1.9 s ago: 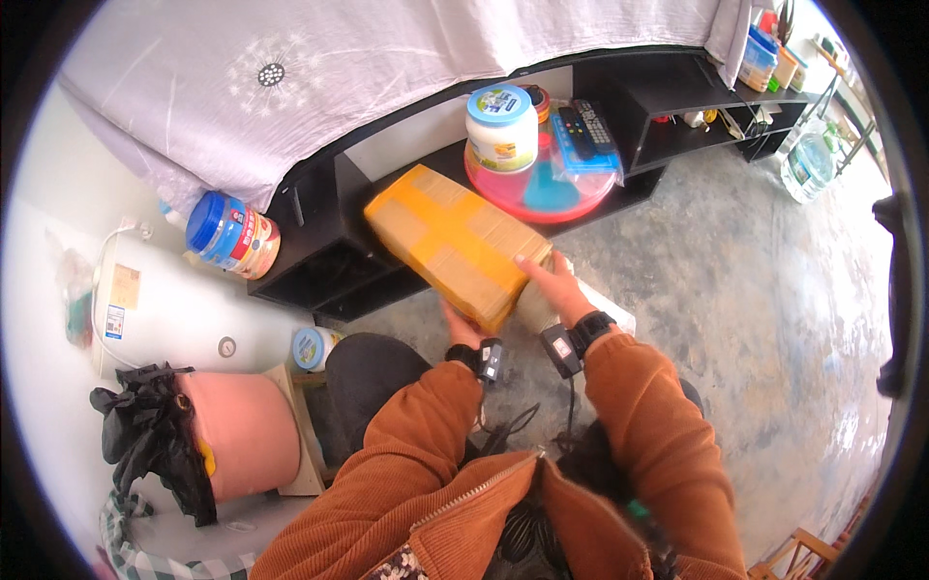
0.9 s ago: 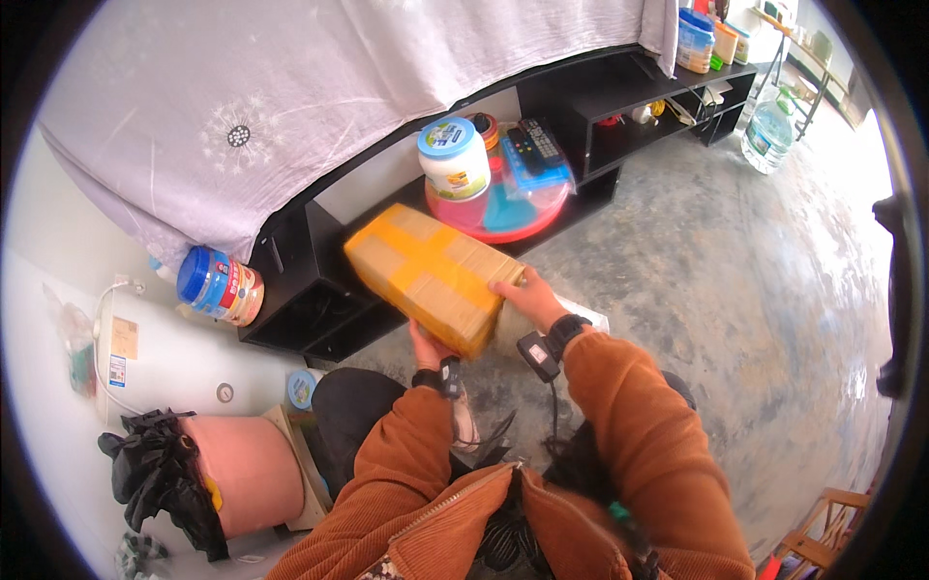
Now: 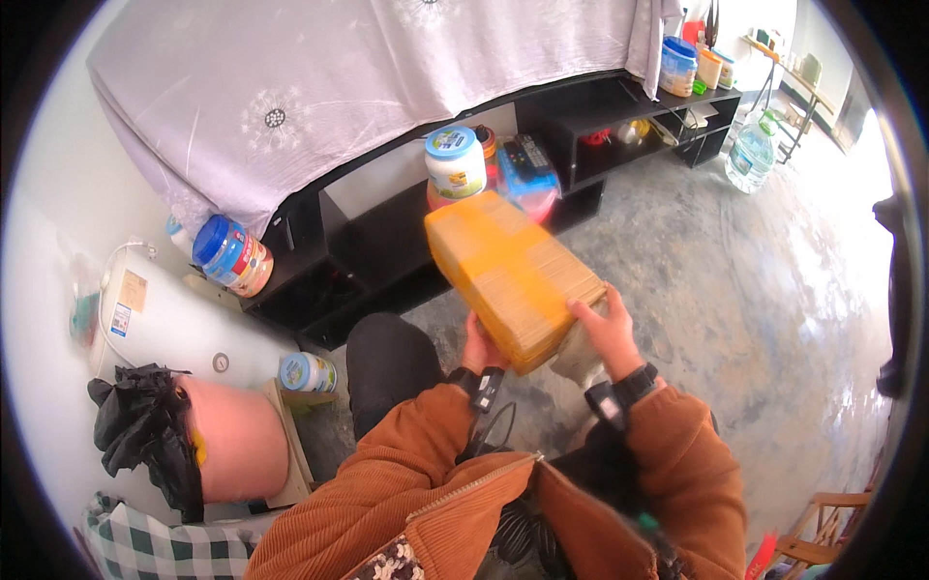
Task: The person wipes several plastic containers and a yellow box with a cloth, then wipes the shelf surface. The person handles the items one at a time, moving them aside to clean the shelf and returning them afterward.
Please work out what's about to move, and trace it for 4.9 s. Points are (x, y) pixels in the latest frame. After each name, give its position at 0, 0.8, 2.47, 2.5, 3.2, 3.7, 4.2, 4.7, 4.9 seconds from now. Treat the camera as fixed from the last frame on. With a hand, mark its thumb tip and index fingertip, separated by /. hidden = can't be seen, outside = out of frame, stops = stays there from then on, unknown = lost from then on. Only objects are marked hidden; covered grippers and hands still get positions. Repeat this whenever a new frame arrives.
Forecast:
yellow taped cardboard box: (512, 275) (574, 301) (562, 313) (561, 314) (560, 309) (555, 315) stops
beige cleaning cloth: (576, 352) (607, 381) (604, 330) (606, 312) (546, 355) (637, 280) (598, 269) (565, 413) (583, 377)
left hand: (472, 306)/(507, 301) (531, 310)/(557, 314) (516, 312)/(507, 305) (515, 312)/(507, 305) (508, 313)/(504, 308) (508, 312)/(502, 308) stops
right hand: (572, 302)/(601, 285) (625, 328)/(636, 327) (603, 320)/(603, 306) (610, 297)/(611, 280) (533, 400)/(519, 383) (640, 272)/(647, 262) (588, 306)/(592, 283) (569, 414)/(573, 408) (580, 365)/(590, 352)

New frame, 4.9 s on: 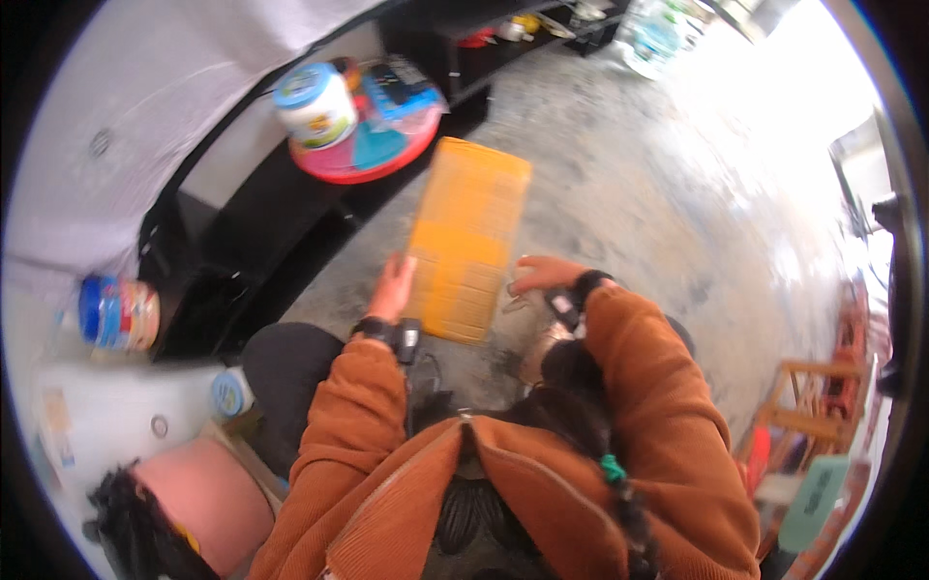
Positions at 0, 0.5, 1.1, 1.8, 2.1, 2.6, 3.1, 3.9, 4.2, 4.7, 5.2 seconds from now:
yellow taped cardboard box: (466, 239) (472, 240) (471, 244) (592, 203) (590, 232) (567, 237) (567, 202) stops
beige cleaning cloth: (518, 303) (519, 295) (527, 298) (648, 269) (632, 287) (603, 274) (564, 161) (290, 201) (256, 233) (186, 208) (179, 242)
left hand: (412, 256)/(400, 252) (416, 250)/(411, 259) (416, 249)/(437, 255) (562, 239)/(541, 212) (576, 242)/(559, 238) (540, 247)/(533, 257) (477, 201)/(480, 200) (258, 203)/(271, 191) (232, 208)/(247, 197) (162, 261)/(148, 249) (146, 286)/(148, 262)
right hand: (512, 293)/(517, 272) (498, 255)/(498, 257) (500, 269)/(497, 255) (631, 229)/(624, 219) (617, 254)/(617, 248) (602, 253)/(617, 240) (575, 134)/(565, 116) (338, 166)/(333, 146) (256, 198)/(258, 200) (201, 207)/(193, 198) (188, 243)/(183, 228)

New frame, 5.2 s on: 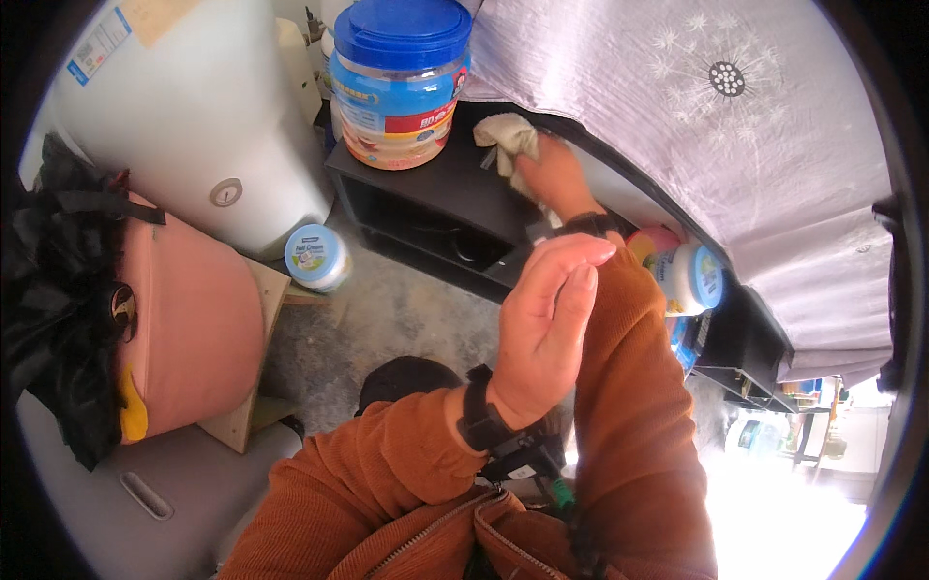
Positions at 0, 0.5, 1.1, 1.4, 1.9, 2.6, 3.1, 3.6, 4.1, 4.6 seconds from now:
beige cleaning cloth: (509, 145) (539, 246) (565, 375) (582, 448) (578, 451) (662, 442) (695, 484) (662, 382) (625, 437) (709, 444)
clear plastic jar with dark blue lid: (398, 84) (398, 84) (398, 84) (401, 75) (388, 76) (589, 402) (565, 429) (599, 404) (584, 393) (574, 431)
left hand: (580, 273)/(606, 254) (632, 306)/(647, 305) (528, 209)/(507, 181) (450, 84)/(337, 41) (418, 61)/(351, 3) (571, 482)/(707, 335) (602, 463)/(684, 384) (591, 469)/(685, 373) (584, 463)/(654, 348) (597, 488)/(667, 356)
right hand: (515, 165)/(527, 145) (535, 352)/(532, 324) (600, 356)/(606, 338) (605, 436)/(613, 418) (601, 440)/(611, 425) (678, 440)/(698, 419) (661, 509)/(702, 479) (693, 359)/(678, 327) (664, 410)/(664, 385) (656, 490)/(689, 463)

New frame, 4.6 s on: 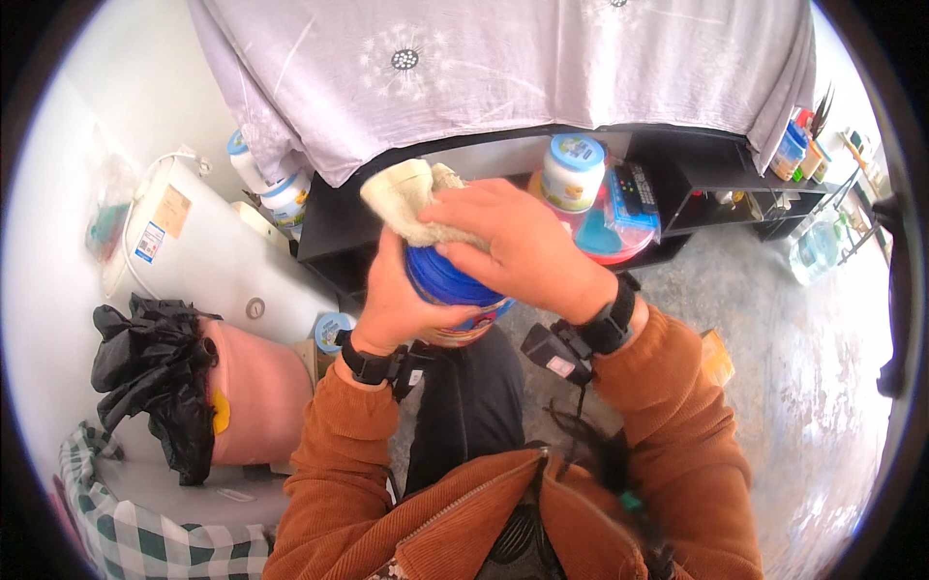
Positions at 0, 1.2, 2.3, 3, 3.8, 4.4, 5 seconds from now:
beige cleaning cloth: (415, 202) (506, 216) (415, 267) (515, 203) (526, 216) (597, 330) (611, 318)
clear plastic jar with dark blue lid: (457, 290) (463, 283) (469, 320) (494, 290) (489, 281) (504, 285) (556, 294)
left hand: (476, 307)/(413, 199) (465, 310)/(425, 222) (494, 312)/(444, 229) (496, 312)/(452, 236) (484, 253)/(452, 230) (502, 286)/(466, 229) (556, 300)/(518, 234)
right hand: (450, 256)/(434, 221) (530, 221)/(508, 205) (443, 268)/(428, 249) (547, 210)/(522, 215) (540, 282)/(532, 245) (606, 303)/(598, 290) (603, 284)/(618, 243)

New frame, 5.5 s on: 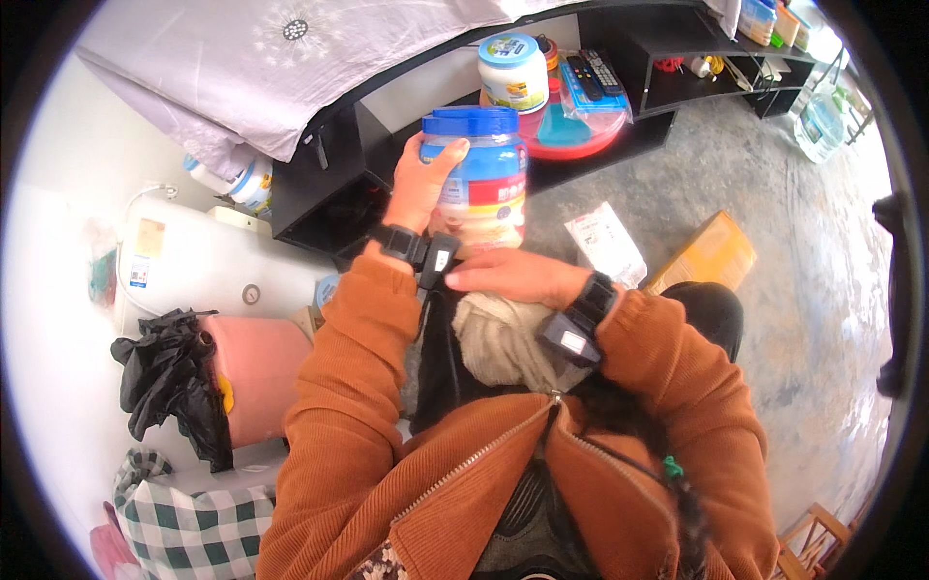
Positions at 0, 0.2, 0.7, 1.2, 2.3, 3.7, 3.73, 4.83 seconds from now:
beige cleaning cloth: (504, 339) (480, 338) (476, 349) (486, 354) (486, 149) (569, 256) (570, 257) (544, 186)
clear plastic jar with dark blue lid: (476, 180) (475, 181) (487, 183) (475, 183) (469, 201) (502, 209) (504, 211) (485, 199)
left hand: (462, 144)/(439, 134) (465, 148)/(435, 133) (483, 164)/(445, 130) (468, 155)/(433, 134) (467, 169)/(432, 139) (489, 258)/(487, 141) (488, 261)/(488, 146) (505, 230)/(452, 140)
right hand: (452, 277)/(448, 281) (435, 260)/(424, 274) (428, 283)/(430, 290) (444, 285)/(446, 306) (523, 217)/(493, 191) (545, 199)/(538, 179) (546, 198)/(538, 177) (541, 224)/(540, 204)

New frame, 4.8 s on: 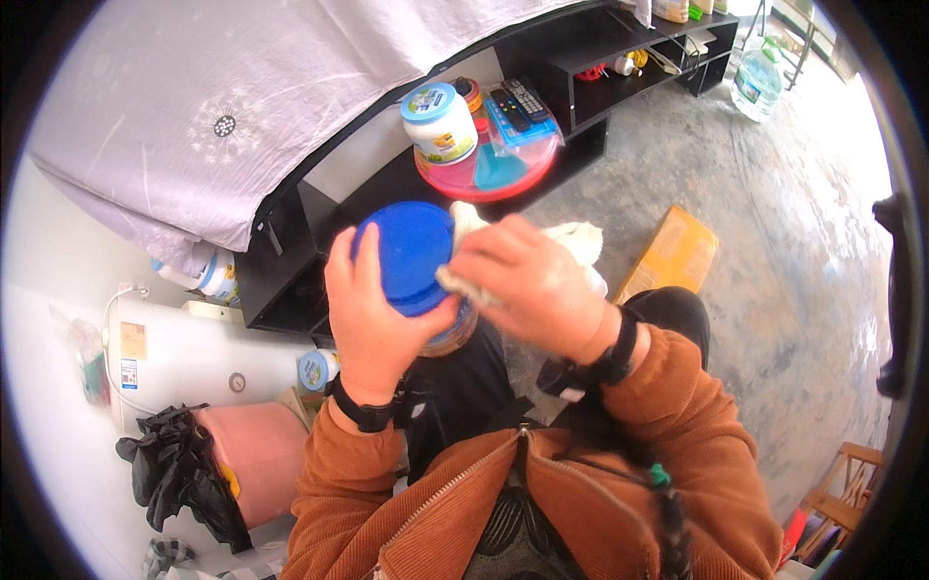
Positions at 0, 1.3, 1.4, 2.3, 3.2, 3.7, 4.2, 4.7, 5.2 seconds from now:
beige cleaning cloth: (464, 254) (462, 215) (443, 219) (473, 310) (482, 262) (429, 289) (474, 216) (507, 288) (486, 288)
clear plastic jar with dark blue lid: (417, 275) (428, 288) (429, 287) (420, 280) (428, 282) (435, 263) (428, 270) (423, 283) (423, 289)
left hand: (443, 298)/(373, 228) (439, 341)/(394, 242) (441, 336)/(398, 239) (437, 311)/(382, 233) (424, 331)/(400, 227) (447, 292)/(397, 218) (441, 290)/(391, 220) (430, 333)/(391, 237) (412, 326)/(353, 209)
right hand: (470, 290)/(463, 273) (460, 226)/(451, 202) (459, 244)/(441, 223) (483, 321)/(469, 295) (504, 282)/(490, 259) (463, 318)/(435, 302) (496, 244)/(479, 220) (471, 212)/(458, 212) (437, 245)/(430, 211)

